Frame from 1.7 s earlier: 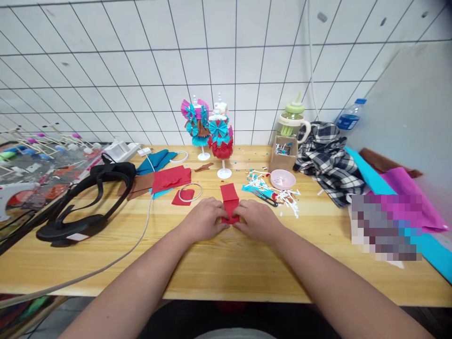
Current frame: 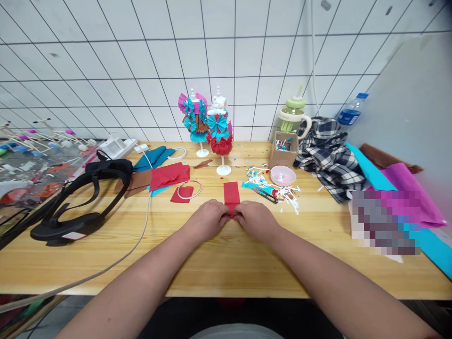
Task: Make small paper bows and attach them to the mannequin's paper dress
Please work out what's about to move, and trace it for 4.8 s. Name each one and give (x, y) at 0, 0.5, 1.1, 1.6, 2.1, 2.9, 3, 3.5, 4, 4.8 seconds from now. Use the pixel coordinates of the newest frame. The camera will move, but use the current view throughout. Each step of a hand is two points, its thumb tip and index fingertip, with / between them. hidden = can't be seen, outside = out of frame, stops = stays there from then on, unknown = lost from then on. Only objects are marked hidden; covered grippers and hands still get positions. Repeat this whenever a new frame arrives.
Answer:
red crepe paper strip (bow): (232, 200) (230, 199) (232, 201) (229, 202) (230, 203) (231, 205) (232, 206) (232, 209) (232, 210) (232, 213)

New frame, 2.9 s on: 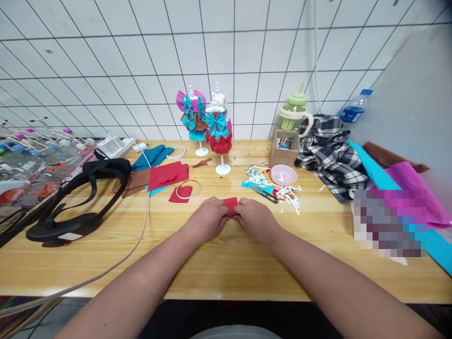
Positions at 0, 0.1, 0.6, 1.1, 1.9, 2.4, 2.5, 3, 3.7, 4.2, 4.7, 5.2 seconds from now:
red crepe paper strip (bow): (230, 205) (232, 206) (231, 209) (232, 210) (232, 214) (231, 216) (232, 216) (230, 215) (227, 200) (227, 201) (230, 198) (232, 197)
left hand: (230, 217)/(233, 218) (230, 217)/(233, 218) (231, 216)/(232, 218) (230, 216)/(232, 217) (228, 216)/(229, 219) (228, 215)/(228, 218) (228, 215)/(229, 218) (228, 214)/(230, 217) (223, 204)/(223, 206) (224, 205)/(223, 208) (228, 204)/(227, 206) (228, 204)/(230, 204)
right hand: (234, 215)/(237, 218) (235, 215)/(237, 218) (234, 215)/(237, 217) (235, 214)/(235, 213) (236, 214)/(235, 216) (236, 214)/(235, 217) (236, 215)/(236, 217) (236, 214)/(236, 216) (256, 196)/(253, 193) (250, 197)/(250, 200) (230, 203)/(230, 206) (231, 200)/(231, 205)

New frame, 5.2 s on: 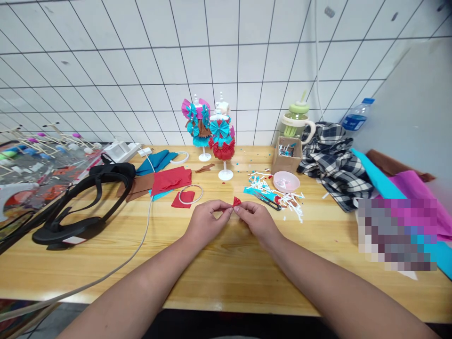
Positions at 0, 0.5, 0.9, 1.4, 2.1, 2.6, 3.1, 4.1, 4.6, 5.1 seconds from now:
red crepe paper strip (bow): (235, 203) (233, 201) (236, 214) (239, 227) (232, 202) (235, 206) (235, 215) (233, 220) (229, 222) (231, 218)
left hand: (231, 211)/(232, 210) (230, 205)/(229, 205) (227, 214)/(231, 215) (232, 225)/(235, 227) (230, 204)/(232, 207) (230, 204)/(235, 208) (232, 219)/(232, 218) (229, 219)/(232, 223) (227, 213)/(229, 216) (230, 220)/(234, 220)
right hand: (233, 207)/(234, 212) (234, 209)/(233, 205) (234, 216)/(234, 217) (238, 219)/(239, 222) (236, 208)/(235, 206) (235, 206)/(235, 205) (233, 214)/(234, 215) (234, 225)/(231, 198) (238, 220)/(236, 220) (236, 218)/(230, 217)

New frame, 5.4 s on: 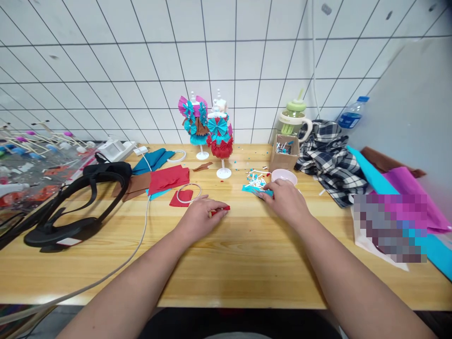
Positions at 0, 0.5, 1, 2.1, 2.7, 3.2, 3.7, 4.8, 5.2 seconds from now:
red crepe paper strip (bow): (221, 209) (224, 206) (224, 201) (228, 210) (229, 212) (229, 213) (227, 208) (230, 209) (230, 212)
small black thread snips: (264, 195) (266, 195) (241, 206) (236, 212) (236, 211) (236, 212) (255, 197) (238, 210) (237, 211)
left hand: (226, 211)/(229, 210) (229, 209)/(227, 209) (227, 204)/(225, 203) (230, 211)/(230, 213) (231, 212)/(232, 213) (232, 213)/(233, 216) (228, 202)/(227, 201) (232, 213)/(232, 211) (234, 214)/(233, 214)
right hand: (260, 194)/(263, 192) (267, 197)/(266, 196) (238, 209)/(235, 207) (231, 215)/(232, 220) (232, 212)/(231, 221) (232, 212)/(231, 222) (240, 199)/(236, 194) (238, 207)/(239, 218) (235, 210)/(237, 220)

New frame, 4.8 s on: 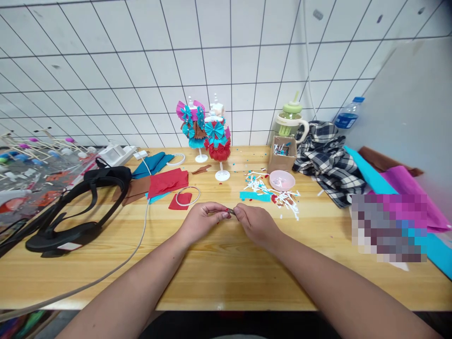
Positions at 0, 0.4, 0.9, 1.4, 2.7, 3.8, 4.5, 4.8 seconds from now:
small black thread snips: (233, 212) (232, 214) (240, 210) (248, 200) (245, 205) (231, 214) (246, 205) (243, 208)
left hand: (230, 215)/(230, 213) (232, 216)/(232, 216) (228, 209)/(226, 206) (227, 211)/(224, 208) (226, 213)/(228, 214) (229, 213)/(230, 215) (228, 209)/(224, 204) (231, 215)/(226, 209)
right hand: (236, 209)/(237, 220) (233, 212)/(235, 222) (225, 220)/(226, 207) (235, 206)/(235, 205) (235, 208)/(236, 209) (229, 212)/(229, 224) (240, 206)/(242, 208) (238, 210)/(236, 203)

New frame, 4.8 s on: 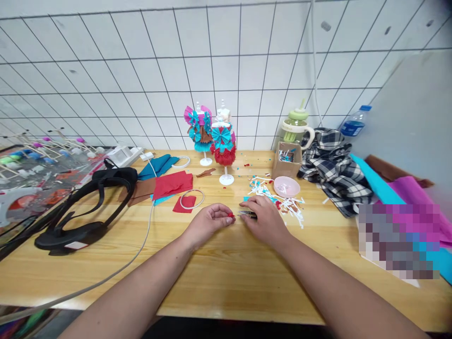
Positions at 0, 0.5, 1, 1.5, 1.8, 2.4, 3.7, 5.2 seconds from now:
right hand: (242, 216)/(240, 208) (239, 218)/(238, 218) (237, 218)/(237, 218) (235, 219)/(236, 216) (236, 216)/(237, 216) (240, 209)/(242, 211) (237, 213)/(238, 214) (239, 221)/(239, 223)

